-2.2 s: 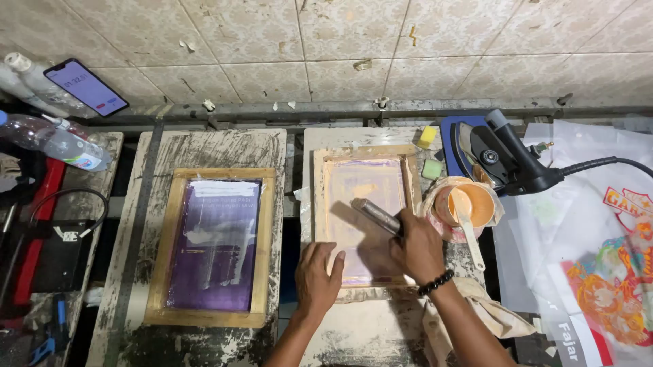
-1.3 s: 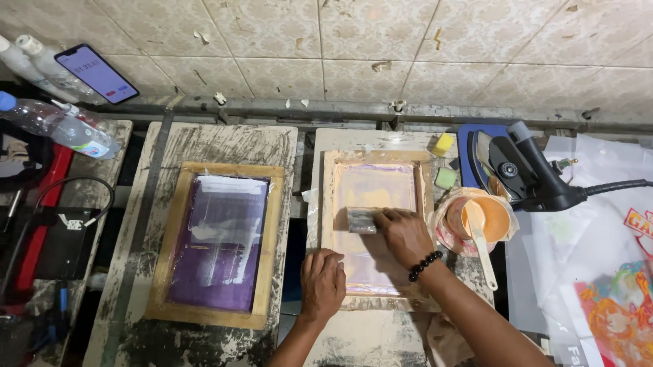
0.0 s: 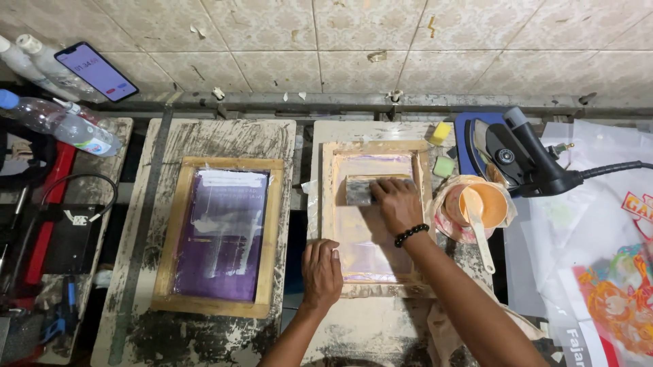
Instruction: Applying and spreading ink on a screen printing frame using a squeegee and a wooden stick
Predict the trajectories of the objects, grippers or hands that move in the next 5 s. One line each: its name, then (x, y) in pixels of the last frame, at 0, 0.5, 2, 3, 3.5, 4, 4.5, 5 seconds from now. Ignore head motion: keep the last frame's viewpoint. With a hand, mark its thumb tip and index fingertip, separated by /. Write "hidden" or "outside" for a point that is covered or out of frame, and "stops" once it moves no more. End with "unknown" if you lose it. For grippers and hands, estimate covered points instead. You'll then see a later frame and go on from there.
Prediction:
metal-handled squeegee: (377, 190) (373, 178) (375, 214) (376, 238) (377, 226) (373, 208) (374, 193) (371, 175)
right hand: (376, 200)/(372, 181) (375, 176)/(366, 173) (383, 212)/(375, 210) (383, 234)/(369, 225) (376, 234)/(369, 219) (373, 203)/(376, 209) (375, 202)/(370, 186) (377, 173)/(366, 168)

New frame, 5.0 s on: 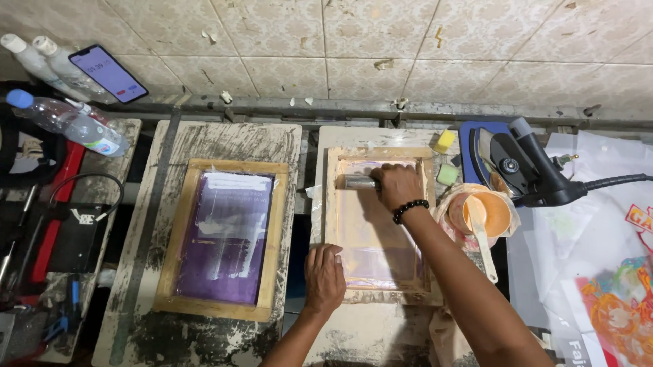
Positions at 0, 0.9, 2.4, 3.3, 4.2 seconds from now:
metal-handled squeegee: (374, 181) (381, 257) (529, 172) (386, 190) (378, 203)
wooden screen frame with peach ink: (382, 223) (382, 223) (396, 206) (381, 227) (381, 227)
left hand: (336, 257)/(341, 252) (346, 287)/(340, 273) (351, 248)/(341, 232) (354, 278)/(344, 254) (348, 254)/(337, 233)
right hand: (381, 179)/(370, 175) (393, 272)/(387, 258) (513, 187)/(534, 187) (391, 209)/(392, 195) (386, 208)/(384, 203)

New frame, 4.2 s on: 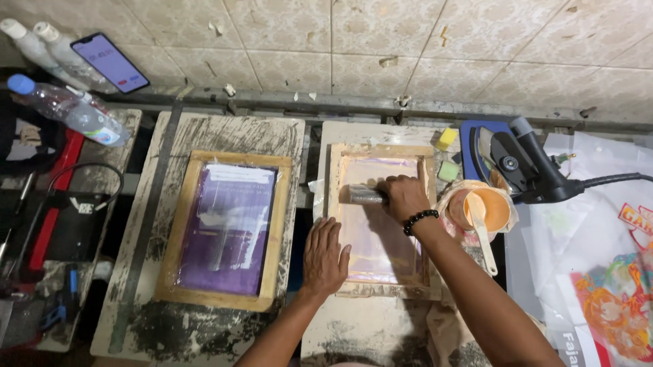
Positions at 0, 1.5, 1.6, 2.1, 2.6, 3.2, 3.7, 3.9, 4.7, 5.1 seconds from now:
metal-handled squeegee: (379, 196) (384, 199) (382, 187) (380, 176) (382, 208) (377, 184) (382, 229) (381, 191) (380, 229) (380, 197)
left hand: (351, 245)/(340, 225) (343, 242)/(339, 225) (343, 242)/(339, 225) (344, 243)/(340, 227) (344, 242)/(340, 225) (344, 245)/(339, 230) (338, 242)/(339, 224) stops
right hand: (387, 201)/(384, 196) (389, 206)/(386, 203) (383, 193)/(380, 188) (387, 182)/(384, 178) (390, 215)/(385, 212) (383, 187)/(380, 185) (392, 225)/(384, 229) (388, 193)/(378, 181) (386, 226)/(384, 231) (385, 206)/(377, 188)

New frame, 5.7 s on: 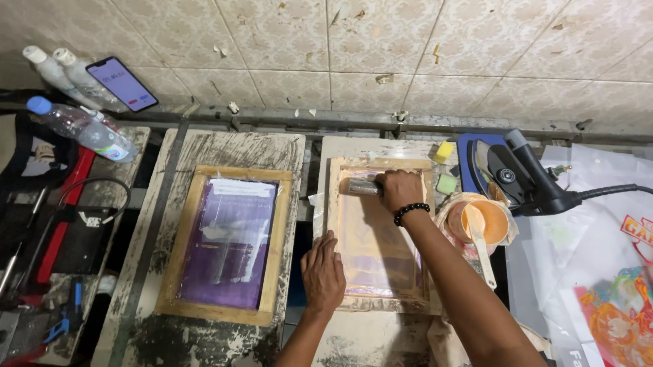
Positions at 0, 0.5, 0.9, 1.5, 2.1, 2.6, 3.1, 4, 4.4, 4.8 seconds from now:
metal-handled squeegee: (377, 187) (380, 259) (388, 237) (409, 243) (478, 236) (517, 220) (418, 228) (381, 205) (379, 237) (377, 208)
left hand: (337, 254)/(337, 240) (334, 254)/(336, 240) (335, 255)/(337, 242) (340, 312)/(339, 296) (343, 310)/(341, 287) (346, 293)/(344, 270) (350, 313)/(341, 282) (343, 252)/(331, 234) stops
right hand: (383, 184)/(381, 187) (388, 267)/(386, 265) (393, 250)/(397, 239) (415, 247)/(443, 208) (487, 244)/(484, 230) (525, 233)/(524, 210) (417, 229)/(420, 220) (386, 210)/(380, 206) (387, 244)/(381, 242) (385, 218)/(386, 216)

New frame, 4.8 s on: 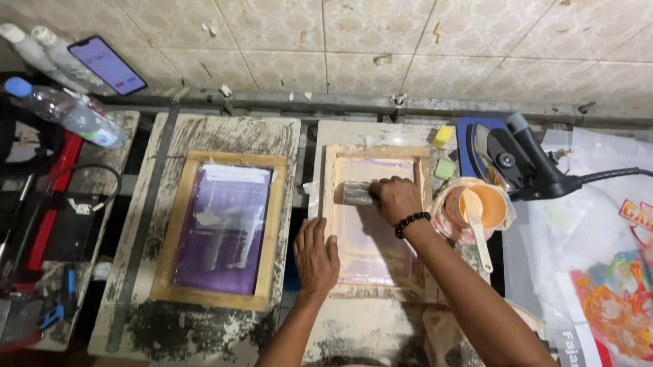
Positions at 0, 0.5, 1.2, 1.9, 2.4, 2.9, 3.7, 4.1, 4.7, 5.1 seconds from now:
metal-handled squeegee: (372, 194) (374, 192) (373, 215) (376, 227) (376, 230) (374, 207) (374, 252) (375, 214) (374, 210) (374, 215)
left hand: (334, 236)/(325, 220) (332, 237)/(325, 221) (331, 237)/(328, 221) (338, 237)/(327, 220) (328, 224)/(329, 221) stops
right hand: (380, 203)/(382, 201) (380, 199)/(374, 197) (381, 224)/(379, 219) (387, 234)/(382, 229) (385, 241)/(381, 237) (376, 214)/(370, 209) (385, 257)/(384, 256) (378, 222)/(369, 218) (383, 220)/(380, 215) (383, 223)/(380, 221)

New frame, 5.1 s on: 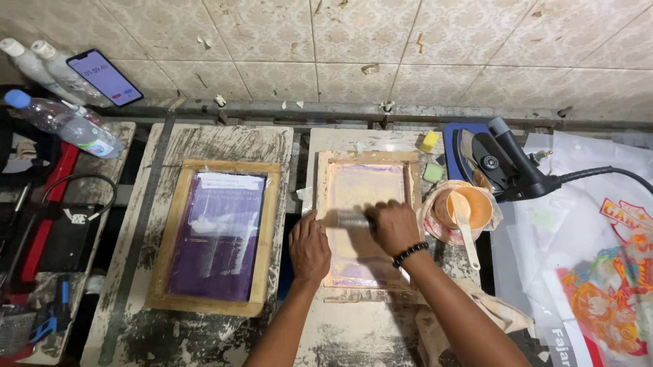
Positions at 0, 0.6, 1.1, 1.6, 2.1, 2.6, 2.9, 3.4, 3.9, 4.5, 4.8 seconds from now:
metal-handled squeegee: (367, 218) (366, 182) (373, 243) (372, 230) (368, 219) (369, 254) (369, 259) (367, 247) (412, 230) (449, 235) (505, 228)
left hand: (323, 226)/(323, 223) (323, 228)/(324, 226) (323, 225)/(324, 224) (324, 225)/(324, 223) (321, 224)/(324, 223) (320, 227)/(323, 224) (320, 225)/(323, 223) (321, 224)/(322, 223) (337, 307)/(328, 282) (334, 301)/(329, 285) (331, 283)/(325, 264)
right hand: (376, 225)/(373, 223) (373, 188)/(371, 185) (385, 252)/(383, 245) (379, 238)/(376, 231) (376, 219)/(377, 216) (380, 259)/(379, 258) (382, 264)/(380, 263) (382, 260)/(382, 252) (418, 231)/(421, 220) (460, 241)/(456, 218) (520, 241)/(514, 217)

